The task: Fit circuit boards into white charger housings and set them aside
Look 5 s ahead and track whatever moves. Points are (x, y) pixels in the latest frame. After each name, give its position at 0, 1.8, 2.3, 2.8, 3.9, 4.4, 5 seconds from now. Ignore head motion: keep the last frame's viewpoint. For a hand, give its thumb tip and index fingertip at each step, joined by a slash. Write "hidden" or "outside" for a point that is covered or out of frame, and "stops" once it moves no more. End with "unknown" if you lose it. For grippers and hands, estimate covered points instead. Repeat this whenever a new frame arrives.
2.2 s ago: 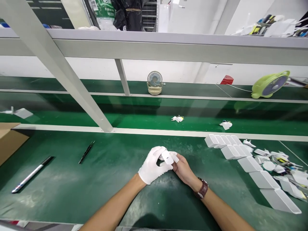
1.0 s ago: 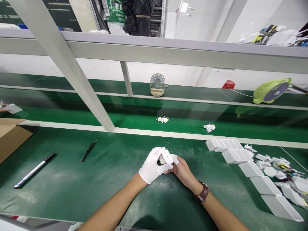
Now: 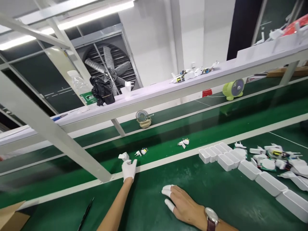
circuit board with white plug: (141, 152) (141, 152) (141, 152) (141, 152) (173, 177) (170, 178) (169, 177)
white charger housing: (225, 162) (225, 162) (220, 154) hidden (160, 184) (161, 185) (166, 202)
right hand: (169, 201)/(161, 192) (164, 197)/(164, 193) unknown

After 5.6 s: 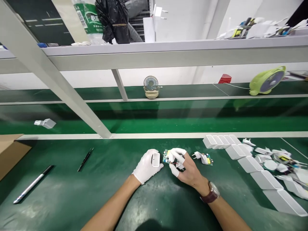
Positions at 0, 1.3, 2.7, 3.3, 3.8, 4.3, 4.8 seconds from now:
circuit board with white plug: (171, 157) (164, 165) (163, 165) (164, 165) (165, 164) (160, 163) (154, 158)
left hand: (161, 164)/(159, 154) (162, 165)/(160, 166) unknown
right hand: (174, 164)/(172, 152) (170, 171)/(165, 159) (169, 173)/(167, 157) (169, 173)/(166, 157) (168, 172)/(165, 157) (172, 167)/(166, 159) (166, 172)/(159, 164)

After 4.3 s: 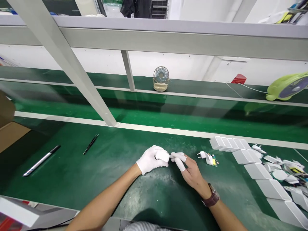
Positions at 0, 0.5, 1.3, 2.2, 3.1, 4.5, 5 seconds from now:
circuit board with white plug: (165, 157) (160, 151) (162, 156) (162, 160) (165, 155) stops
white charger housing: (161, 155) (158, 151) (158, 155) (167, 159) (169, 155) stops
left hand: (169, 164)/(167, 157) (163, 159)/(163, 143) (161, 158)/(161, 142) (157, 152)/(160, 141) (164, 154)/(165, 150) stops
right hand: (177, 162)/(172, 154) (170, 166)/(165, 157) (167, 164)/(161, 158) (170, 163)/(164, 159) (170, 161)/(170, 150) (171, 161)/(168, 154) (171, 161)/(171, 154)

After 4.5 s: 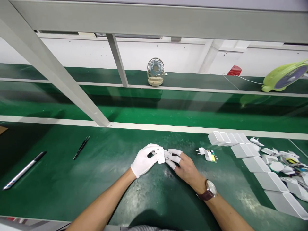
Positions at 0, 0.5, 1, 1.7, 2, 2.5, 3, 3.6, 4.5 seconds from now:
circuit board with white plug: (161, 156) (164, 156) (167, 161) (167, 162) (167, 160) (167, 159) (166, 159) (167, 159) (170, 164)
white charger housing: (165, 155) (167, 155) (168, 156) (168, 157) (168, 156) (169, 156) (168, 156) (168, 156) (171, 161)
left hand: (161, 154)/(162, 150) (161, 154)/(162, 150) (161, 154)/(162, 150) (161, 154)/(162, 151) (162, 153)/(162, 150) (162, 153)/(162, 150) (161, 153)/(162, 150) (161, 153)/(162, 150) (167, 165)/(168, 148)
right hand: (170, 161)/(166, 155) (170, 161)/(169, 154) (169, 161)/(168, 154) (169, 161)/(170, 153) (169, 161)/(170, 154) (169, 161)/(169, 157) (170, 161)/(170, 157) (171, 162)/(169, 157) (173, 154)/(168, 155)

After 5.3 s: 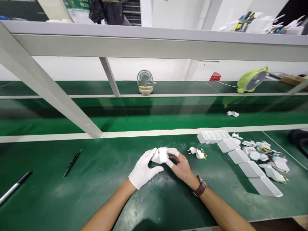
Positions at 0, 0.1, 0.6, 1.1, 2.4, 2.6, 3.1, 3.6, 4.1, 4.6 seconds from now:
circuit board with white plug: (159, 156) (158, 162) (156, 149) (144, 111) (25, 120) stops
circuit board with white plug: (199, 154) (199, 154) (199, 154) (199, 154) (199, 154) (199, 154) (199, 154) (194, 148) (172, 158) (172, 158)
white charger housing: (163, 155) (161, 161) (159, 149) (145, 113) (39, 123) stops
white charger housing: (225, 146) (225, 146) (225, 146) (225, 146) (225, 137) (198, 125) (161, 141) (155, 142) (151, 150) (152, 152)
circuit board with white plug: (233, 114) (233, 114) (233, 114) (233, 114) (233, 114) (233, 114) (233, 114) (233, 114) (233, 114) (168, 116)
left hand: (159, 167)/(158, 150) (156, 163)/(158, 152) (156, 148)/(154, 143) (149, 119)/(145, 118) (224, 142)/(225, 142) (199, 132)/(196, 131) (162, 148)/(159, 148) (159, 148)/(156, 133) (153, 157)/(154, 140) (155, 163)/(153, 144)
right hand: (165, 159)/(164, 153) (163, 164)/(160, 157) (165, 171)/(159, 166) (159, 170)/(159, 166) (161, 166)/(163, 165) (162, 168)/(165, 169) (172, 157)/(171, 152) (196, 152)/(197, 152) (174, 131)/(175, 124) (167, 116)/(169, 113)

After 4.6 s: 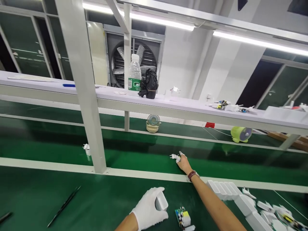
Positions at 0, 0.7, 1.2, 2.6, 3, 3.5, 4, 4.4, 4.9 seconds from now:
circuit board with white plug: (184, 218) (184, 218) (182, 215) (182, 206) (179, 207) (178, 206) (181, 208) (180, 207) (177, 191)
white charger housing: (161, 201) (163, 198) (153, 192) (129, 191) (129, 191) (129, 191) (129, 191) (140, 192) (152, 192)
circuit board with white plug: (176, 157) (195, 194) (200, 194) stops
left hand: (165, 219)/(163, 189) (167, 211)/(165, 188) (159, 200)/(152, 179) outside (172, 173)/(172, 175) outside (136, 188)/(133, 170) (143, 201)/(139, 181) unknown
right hand: (176, 157)/(177, 154) (200, 213)/(203, 208) (182, 229)/(177, 202) (188, 215)/(184, 202) (187, 218)/(182, 207) (187, 222)/(181, 208) (186, 220)/(182, 200) (187, 219)/(181, 202) (181, 211)/(184, 202)

